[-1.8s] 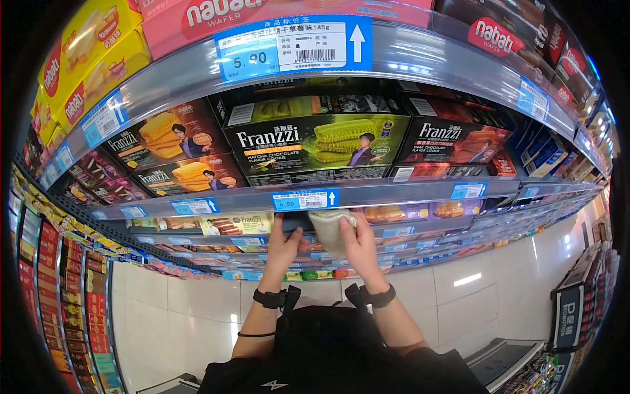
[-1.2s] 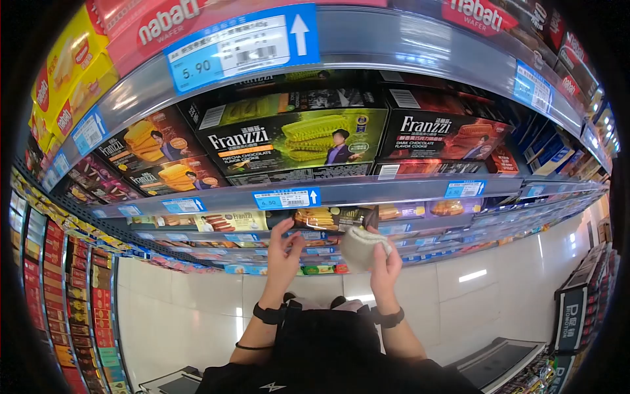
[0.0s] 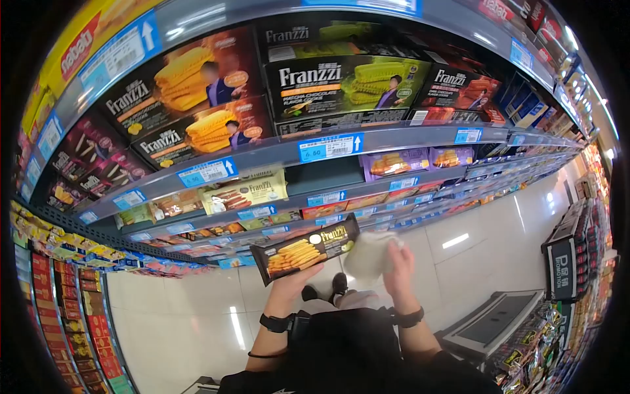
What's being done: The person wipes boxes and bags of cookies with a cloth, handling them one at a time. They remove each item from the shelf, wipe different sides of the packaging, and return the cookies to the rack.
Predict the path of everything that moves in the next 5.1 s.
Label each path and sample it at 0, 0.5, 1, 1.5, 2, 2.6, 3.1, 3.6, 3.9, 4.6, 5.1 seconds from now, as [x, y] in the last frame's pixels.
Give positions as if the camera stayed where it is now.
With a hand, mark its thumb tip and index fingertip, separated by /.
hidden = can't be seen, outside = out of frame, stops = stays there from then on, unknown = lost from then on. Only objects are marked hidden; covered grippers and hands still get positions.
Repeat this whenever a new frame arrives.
pale grey cloth: [369, 256] [315, 287] [341, 287] [340, 278] [335, 279] [346, 282] [393, 236] [353, 259] [369, 243] [348, 272] [345, 275]
black Franzzi cookie bag: [305, 249] [327, 247] [358, 245] [350, 234] [356, 242] [355, 240] [326, 249] [341, 249] [331, 253] [340, 261] [334, 259]
left hand: [320, 267]/[312, 244] [333, 271]/[327, 253] [353, 283]/[341, 262] [335, 279]/[327, 264] [349, 273]/[339, 254] [355, 268]/[339, 243] [351, 255]/[330, 236] [360, 271]/[353, 248] [352, 274]/[345, 255] [347, 267]/[325, 247] [338, 275]/[327, 258]
right hand: [391, 244]/[385, 238] [337, 302]/[315, 297] [361, 304]/[339, 301] [364, 293]/[344, 285] [358, 298]/[337, 293] [365, 301]/[345, 294] [400, 251]/[391, 236] [368, 281]/[354, 266] [374, 261]/[363, 246] [367, 288]/[351, 277] [364, 291]/[346, 281]

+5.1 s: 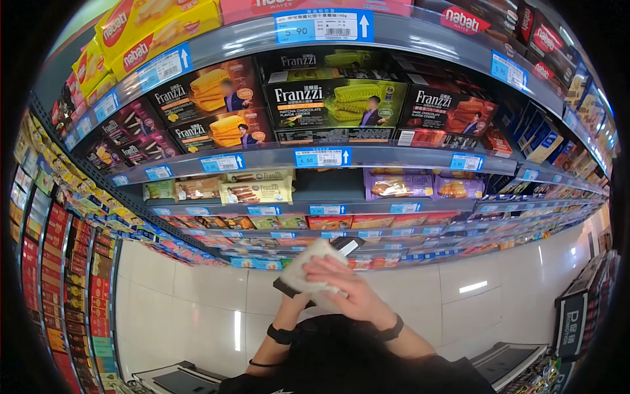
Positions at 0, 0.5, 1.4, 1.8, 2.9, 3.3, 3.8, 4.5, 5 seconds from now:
pale grey cloth: [312, 268] [313, 264] [320, 264] [348, 255] [326, 251] [384, 238] [384, 247] [392, 278] [374, 239]
black Franzzi cookie bag: [320, 263] [315, 266] [300, 269] [314, 257] [309, 269] [300, 242] [325, 242] [344, 257] [328, 220]
left hand: [320, 278]/[314, 261] [318, 276]/[308, 260] [323, 278]/[316, 258] [327, 272]/[315, 255] [319, 268]/[311, 256] [293, 246]/[296, 239] [331, 249]/[333, 237] [300, 271]/[334, 240] [305, 222]/[298, 210]
right hand: [328, 288]/[312, 274] [328, 286]/[313, 272] [327, 288]/[314, 270] [353, 269]/[346, 253] [340, 271]/[328, 254] [385, 257]/[383, 239] [388, 265]/[385, 248] [410, 268]/[395, 263] [385, 235]/[376, 227]

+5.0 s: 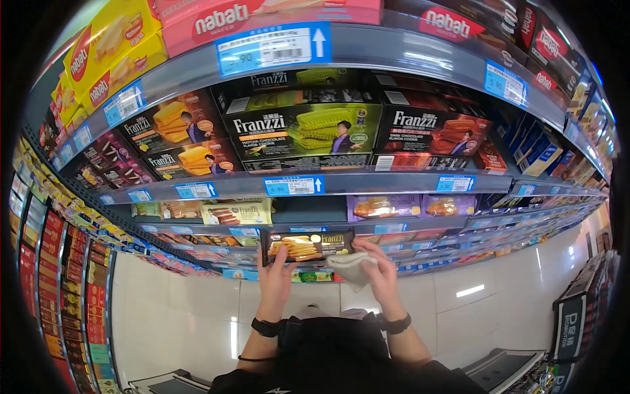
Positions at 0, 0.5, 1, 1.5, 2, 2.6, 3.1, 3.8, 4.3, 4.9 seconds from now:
pale grey cloth: [351, 268] [345, 243] [322, 227] [319, 236] [396, 231] [403, 230] [412, 231] [421, 259] [425, 252] [390, 250]
black Franzzi cookie bag: [306, 245] [316, 218] [308, 209] [306, 211] [312, 208] stops
purple Franzzi cookie bag: [383, 207] [383, 207] [383, 207] [383, 207] [383, 207] [390, 208] [393, 210] [402, 247] [356, 267] [338, 276]
left hand: [282, 248]/[274, 236] [279, 224]/[273, 212] [294, 231]/[281, 210] [296, 237]/[284, 217] [348, 232]/[339, 214] [365, 215]/[360, 200] [366, 217]/[367, 208] [390, 265]/[377, 235] [376, 279]/[357, 249] [354, 283]/[350, 268]
right hand: [363, 264]/[355, 255] [355, 239]/[352, 230] [329, 227]/[332, 219] [328, 238]/[331, 230] [404, 226]/[402, 221] [411, 232]/[410, 224] [421, 227]/[419, 221] [435, 244]/[427, 239] [441, 246]/[435, 239] [386, 275]/[376, 260]

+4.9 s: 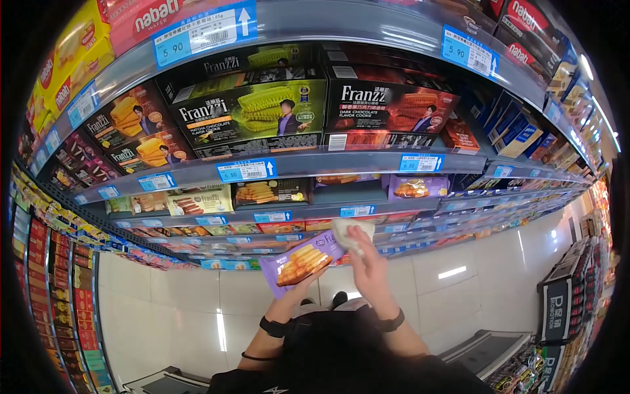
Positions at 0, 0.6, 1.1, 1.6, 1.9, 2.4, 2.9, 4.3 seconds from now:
pale grey cloth: [350, 233] [351, 234] [362, 226] [381, 231] [368, 238] [366, 240] [350, 239] [367, 227]
purple Franzzi cookie bag: [303, 262] [328, 255] [330, 251] [331, 249] [328, 249] [321, 247] [319, 250] [325, 249]
left hand: [320, 269]/[316, 253] [341, 265]/[338, 249] [342, 264]/[336, 244] [348, 258]/[336, 240] [348, 258]/[328, 228] [337, 253]/[325, 241] [343, 268]/[338, 248] [344, 258]/[332, 234]
right hand: [348, 260]/[336, 245] [357, 254]/[349, 236] [364, 247]/[356, 231] [386, 241]/[379, 229] [371, 255]/[368, 239] [377, 257]/[372, 241] [354, 265]/[345, 248] [366, 245]/[362, 228]

